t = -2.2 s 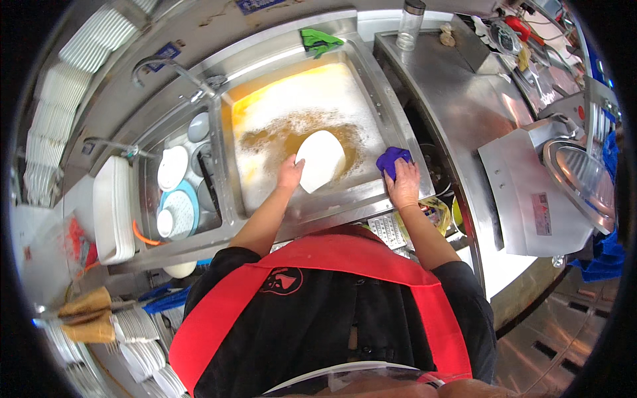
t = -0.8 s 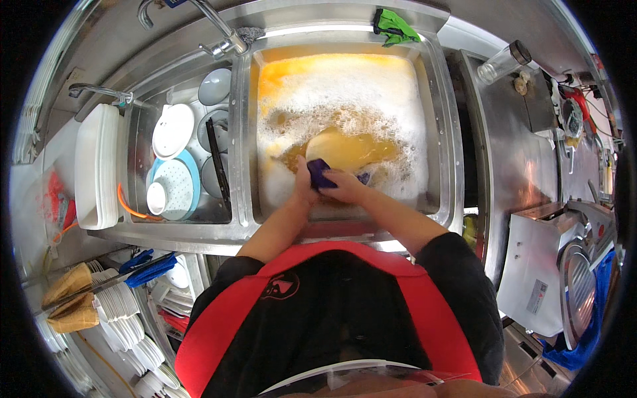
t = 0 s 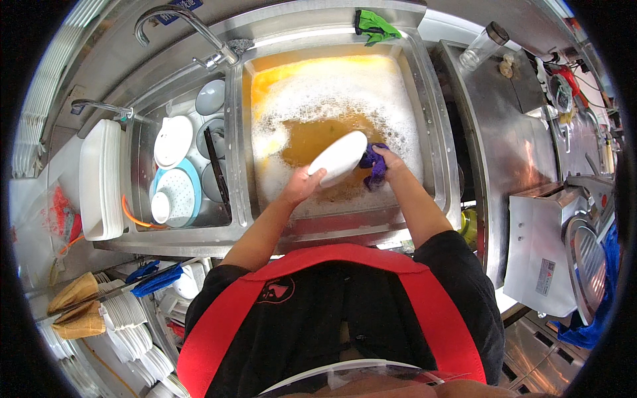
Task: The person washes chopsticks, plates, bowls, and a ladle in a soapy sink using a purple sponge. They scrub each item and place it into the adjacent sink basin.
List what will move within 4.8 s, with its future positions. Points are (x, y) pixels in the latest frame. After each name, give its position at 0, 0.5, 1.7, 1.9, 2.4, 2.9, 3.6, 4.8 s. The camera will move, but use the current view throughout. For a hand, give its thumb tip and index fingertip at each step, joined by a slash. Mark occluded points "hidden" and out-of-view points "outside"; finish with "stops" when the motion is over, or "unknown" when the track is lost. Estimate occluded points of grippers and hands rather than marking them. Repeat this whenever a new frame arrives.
purple cleaning cloth: (374, 164) (324, 142) (324, 163) (350, 173) (338, 166) (404, 184) (404, 188) (403, 196)
small round white plate: (337, 159) (321, 143) (324, 144) (320, 150) (335, 154) (317, 159) (215, 157) (177, 196)
left hand: (323, 170)/(327, 167) (304, 145)/(316, 150) (303, 134)/(317, 141) (301, 138)/(303, 142) (320, 153)/(315, 154) (302, 151)/(299, 148) (207, 176)/(198, 171) (298, 167)/(287, 161)
right hand: (373, 145)/(370, 150) (318, 161)/(323, 147) (329, 180)/(320, 168) (356, 185)/(347, 175) (349, 170)/(345, 160) (408, 189)/(408, 176) (412, 194)/(412, 179) (411, 211)/(413, 192)

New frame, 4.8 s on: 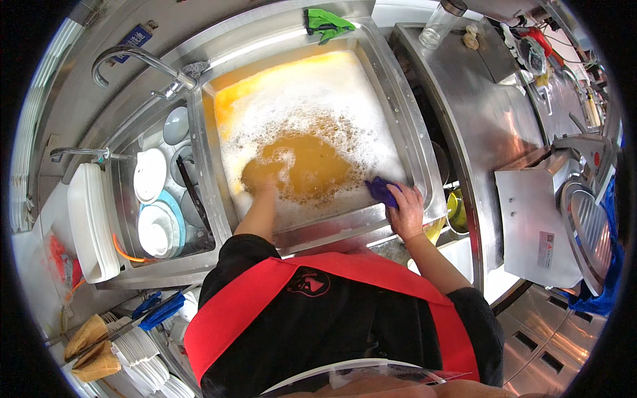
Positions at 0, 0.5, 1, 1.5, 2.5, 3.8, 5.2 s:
purple cleaning cloth: (382, 191) (382, 191) (315, 146) (311, 149) (312, 137) (347, 139) (401, 189)
rounded rectangular white dish: hidden (284, 162) (284, 158) (289, 161) (298, 168) (310, 164) (301, 166)
left hand: (276, 179)/(265, 174) (276, 160)/(269, 154) (255, 153)/(258, 146) (267, 165)/(270, 157) (283, 163)/(288, 159) (288, 175)/(287, 156) (294, 178)/(301, 167)
right hand: (393, 205)/(391, 186) (392, 204)/(390, 186) (324, 146)/(322, 130) (313, 172)/(312, 151) (306, 148)/(311, 142) (346, 132)/(346, 132) (402, 200)/(408, 182)

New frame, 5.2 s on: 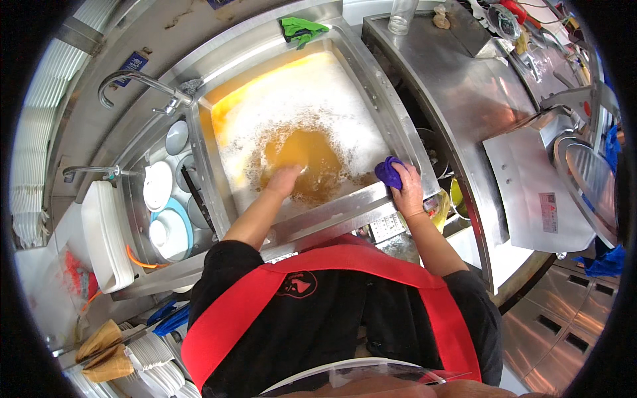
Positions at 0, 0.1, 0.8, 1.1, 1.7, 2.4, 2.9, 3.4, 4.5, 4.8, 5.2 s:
purple cleaning cloth: (389, 172) (388, 172) (387, 171) (387, 170) (390, 171) (393, 172) (393, 175) (391, 178) (304, 143) (259, 155) (318, 146)
rounded rectangular white dish: (296, 164) (292, 156) (256, 153) (253, 158) (181, 183) (163, 237) stops
leaf-shaped white dish: hidden hidden hidden hidden hidden hidden hidden hidden (272, 142) (293, 147) (276, 153)
left hand: (290, 176)/(296, 166) (285, 168)/(286, 156) (233, 150)/(234, 137) (225, 150)/(231, 140) (189, 198)/(181, 199) (180, 193)/(168, 181) (263, 161)/(254, 157) (271, 184)/(275, 186) (261, 154)/(251, 144) (272, 159)/(267, 146) (265, 166)/(255, 158)
right hand: (393, 183)/(395, 164) (392, 183)/(394, 164) (391, 179)/(392, 161) (391, 178)/(393, 161) (396, 180)/(395, 160) (400, 183)/(396, 161) (399, 186)/(396, 166) (396, 189)/(395, 168) (308, 151)/(305, 130) (259, 164)/(254, 145) (319, 147)/(322, 136)

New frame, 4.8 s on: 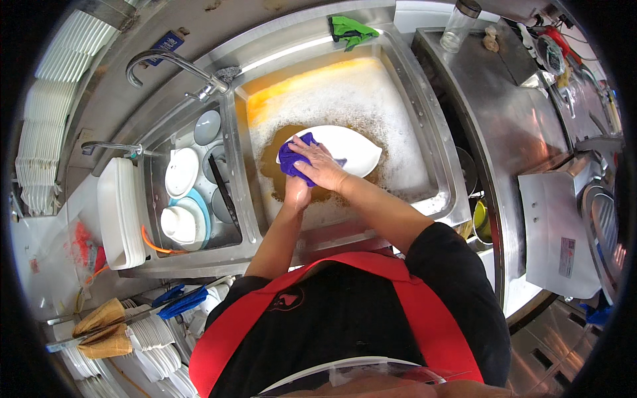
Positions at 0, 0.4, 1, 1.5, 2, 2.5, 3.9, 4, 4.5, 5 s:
purple cleaning cloth: (297, 157) (354, 153) (312, 153) (337, 170) (337, 146) (319, 183) (360, 135) (369, 136) (315, 156) (358, 114)
leaf-shaped white dish: (331, 152) (312, 155) (324, 158) (329, 163) (329, 161) (316, 147) (321, 152) (317, 149) (310, 140) (335, 153)
left hand: (309, 162)/(304, 148) (299, 168)/(289, 157) (295, 159)/(320, 153) (317, 175)/(324, 171) (318, 176)/(316, 162) (302, 167)/(302, 158) (304, 170)/(293, 152) (300, 168)/(290, 154) (307, 162)/(313, 157) (321, 179)/(335, 182)
right hand: (295, 167)/(292, 146) (356, 154)/(360, 143) (314, 162)/(321, 150) (344, 176)/(342, 164) (327, 153)/(333, 139) (330, 194)/(320, 189) (354, 129)/(361, 120) (363, 141)/(368, 128) (320, 178)/(323, 156) (349, 98)/(354, 94)

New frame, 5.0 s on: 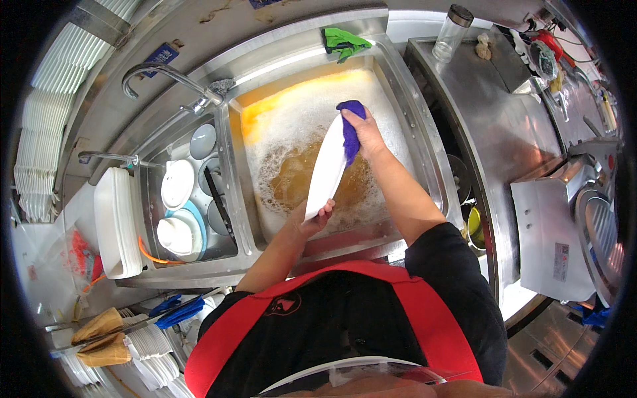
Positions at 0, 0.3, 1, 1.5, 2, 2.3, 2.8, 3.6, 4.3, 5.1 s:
purple cleaning cloth: (350, 127) (359, 134) (320, 144) (351, 164) (398, 177) (403, 180) (415, 185) (406, 187) (410, 194) (414, 200)
leaf-shaped white dish: (327, 166) (324, 164) (320, 148) (307, 146) (193, 196) (190, 204) (186, 208) (171, 209) stops
bunch of black chopsticks: (218, 202) (218, 202) (218, 202) (218, 202) (218, 202) (218, 202) (218, 202) (218, 202) (203, 222) (196, 223)
left hand: (315, 191)/(328, 194) (314, 186)/(330, 185) (301, 149)/(305, 148) (285, 151)/(292, 146) (205, 204)/(202, 209) (205, 211)/(205, 210) (199, 227)/(192, 240) (201, 216)/(187, 215) (214, 227)/(209, 221) (290, 179)/(282, 173)
right hand: (342, 112)/(347, 107) (357, 108)/(357, 107) (316, 157)/(323, 137) (362, 179)/(352, 169) (401, 179)/(402, 163) (406, 184)/(407, 169) (415, 192)/(418, 179) (408, 193)/(409, 178) (413, 199)/(416, 184) (416, 209)/(421, 193)

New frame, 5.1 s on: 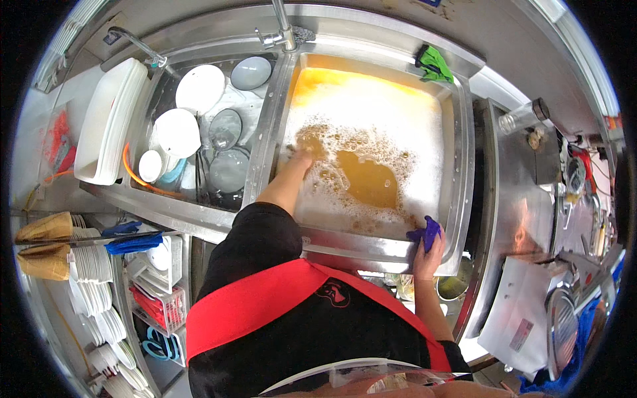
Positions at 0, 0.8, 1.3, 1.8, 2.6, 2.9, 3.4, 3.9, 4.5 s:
purple cleaning cloth: (426, 233) (424, 230) (347, 154) (370, 148) (386, 193) (385, 192) (395, 145) (364, 177) (345, 156)
round white perforated plate: hidden (339, 147) (375, 158) (381, 175) (357, 182) (359, 164) (360, 158) (355, 141) (355, 144)
left hand: (312, 158)/(305, 148) (326, 158)/(327, 151) (354, 173)/(355, 154) (355, 164)/(365, 168) (346, 198)/(352, 182) (345, 166)/(347, 167) (343, 146)/(344, 149) (323, 133)/(337, 133) (346, 162)/(345, 145)
right hand: (424, 242)/(435, 230) (422, 237)/(432, 227) (346, 170)/(351, 154) (364, 157)/(372, 146) (387, 179)/(386, 177) (397, 171)/(398, 179) (393, 154)/(395, 148) (360, 193)/(360, 183) (350, 171)/(354, 155)

